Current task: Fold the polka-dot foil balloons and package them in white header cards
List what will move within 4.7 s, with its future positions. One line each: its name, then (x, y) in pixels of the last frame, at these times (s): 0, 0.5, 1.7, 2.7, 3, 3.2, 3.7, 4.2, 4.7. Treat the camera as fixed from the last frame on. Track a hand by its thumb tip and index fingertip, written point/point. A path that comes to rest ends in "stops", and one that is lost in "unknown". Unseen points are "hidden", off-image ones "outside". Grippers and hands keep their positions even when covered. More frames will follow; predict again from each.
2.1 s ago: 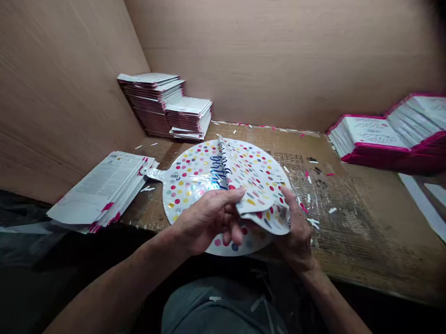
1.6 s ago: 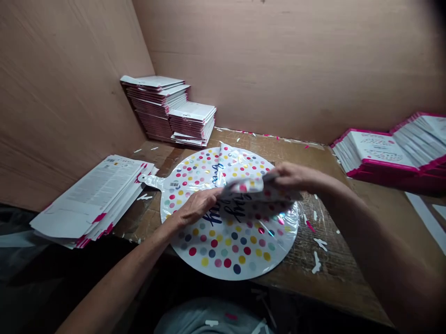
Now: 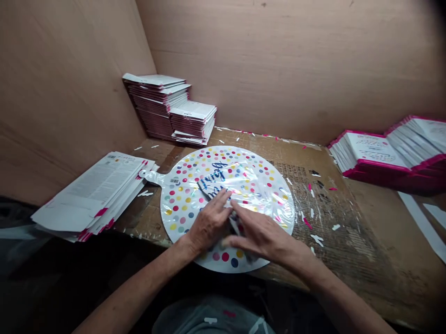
polka-dot foil balloon: (233, 212) (204, 201) (209, 190) (230, 207) (239, 217) (250, 228) (199, 243) (218, 223) (236, 215)
white header card sleeve: (89, 192) (89, 192) (89, 192) (93, 192) (147, 199) (178, 203) (180, 195) (204, 174) (227, 171)
left hand: (227, 214)/(235, 206) (180, 216)/(182, 211) (187, 195)/(191, 188) (116, 196)/(118, 199) unknown
right hand: (231, 237)/(229, 203) (216, 195)/(215, 199) (223, 188)/(222, 193) (235, 196)/(235, 196) (240, 198)/(243, 202) (246, 206)/(249, 211) (201, 217)/(205, 216) (225, 199)/(227, 200) (246, 199)/(250, 192)

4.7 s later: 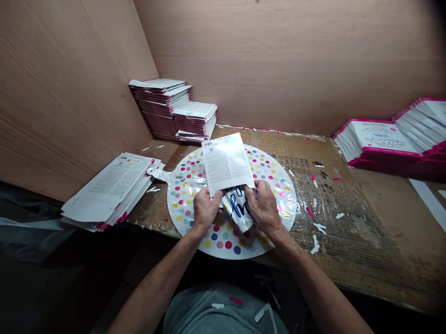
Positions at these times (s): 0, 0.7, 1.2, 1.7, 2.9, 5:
polka-dot foil balloon: (238, 206) (222, 215) hidden hidden hidden hidden
white header card sleeve: (227, 164) (217, 176) (227, 192) (240, 204) (264, 223) (207, 138)
left hand: (221, 189)/(216, 195) (200, 186)/(237, 188) (213, 190)/(236, 194) (229, 203)/(222, 212) (267, 225)/(270, 209) (184, 138)/(185, 147)
right hand: (246, 189)/(250, 183) (221, 215)/(214, 200) (231, 236)/(218, 220) (255, 258)/(243, 252) (279, 293)/(281, 276) (207, 222)/(204, 225)

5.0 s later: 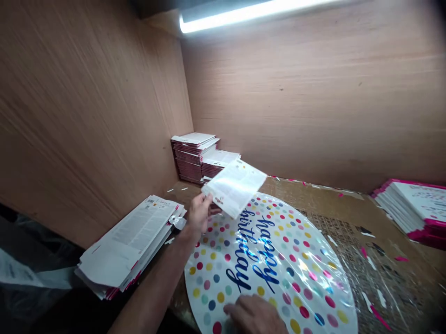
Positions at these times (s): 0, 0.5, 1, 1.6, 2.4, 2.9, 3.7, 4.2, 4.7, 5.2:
polka-dot foil balloon: (259, 255) (259, 255) (262, 264) (265, 262) (258, 267) (282, 270) (305, 279) (287, 271) (284, 233) (277, 228)
white header card sleeve: (236, 187) (224, 158) stops
left hand: (217, 191)/(216, 199) (203, 222)/(198, 225) (192, 270)/(188, 278) (191, 235)/(196, 237) (193, 228)/(189, 228) outside/(288, 301) outside (269, 252)/(257, 235) (249, 240)/(248, 252) (245, 228)/(240, 218)
right hand: (236, 306)/(231, 310) (221, 277)/(224, 288) unknown

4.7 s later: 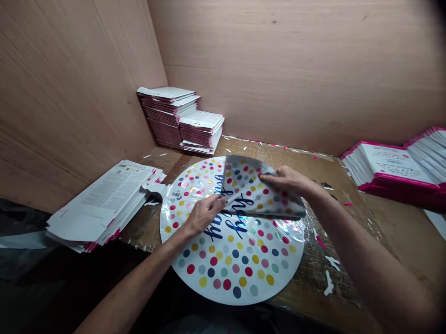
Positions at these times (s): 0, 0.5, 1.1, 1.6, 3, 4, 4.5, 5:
polka-dot foil balloon: (256, 190) (252, 188) (248, 188) (248, 223) (213, 212) (200, 197) (241, 220) (246, 233)
left hand: (223, 197)/(223, 208) (222, 189)/(218, 181) (239, 192)/(227, 177) (233, 232)/(241, 218) (196, 220)/(218, 215) (203, 207)/(193, 192) (119, 208)/(120, 208) unknown
right hand: (263, 180)/(268, 190) (290, 195)/(291, 190) (272, 199)/(264, 195) (244, 265)/(242, 226) unknown

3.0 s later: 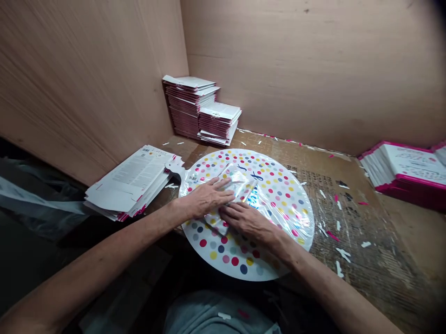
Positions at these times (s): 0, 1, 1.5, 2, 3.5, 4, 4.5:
polka-dot foil balloon: (229, 197) (215, 184) (254, 207) (259, 219) (234, 220) (247, 215) (259, 218)
white header card sleeve: (130, 179) (130, 179) (132, 178) hidden (216, 175) (241, 168) (260, 183)
left hand: (212, 202)/(233, 199) (218, 192)/(208, 179) (145, 185)/(144, 186) unknown

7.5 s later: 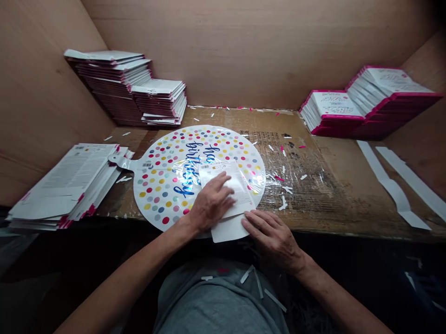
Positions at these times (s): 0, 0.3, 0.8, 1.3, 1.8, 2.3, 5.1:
white header card sleeve: (226, 197) (223, 195) (227, 187) (227, 183) (232, 181) (250, 183) (141, 81)
left hand: (239, 206)/(237, 198) (234, 251)/(231, 226) (225, 213)/(219, 220) (223, 217)/(223, 219) (228, 203)/(220, 184) (223, 202)/(219, 208) (143, 171)/(144, 166)
right hand: (253, 234)/(243, 224) (244, 231)/(240, 225) (238, 211)/(242, 216) (243, 216)/(240, 218) (239, 233)/(239, 207) (256, 217)/(247, 211) (164, 160)/(168, 166)

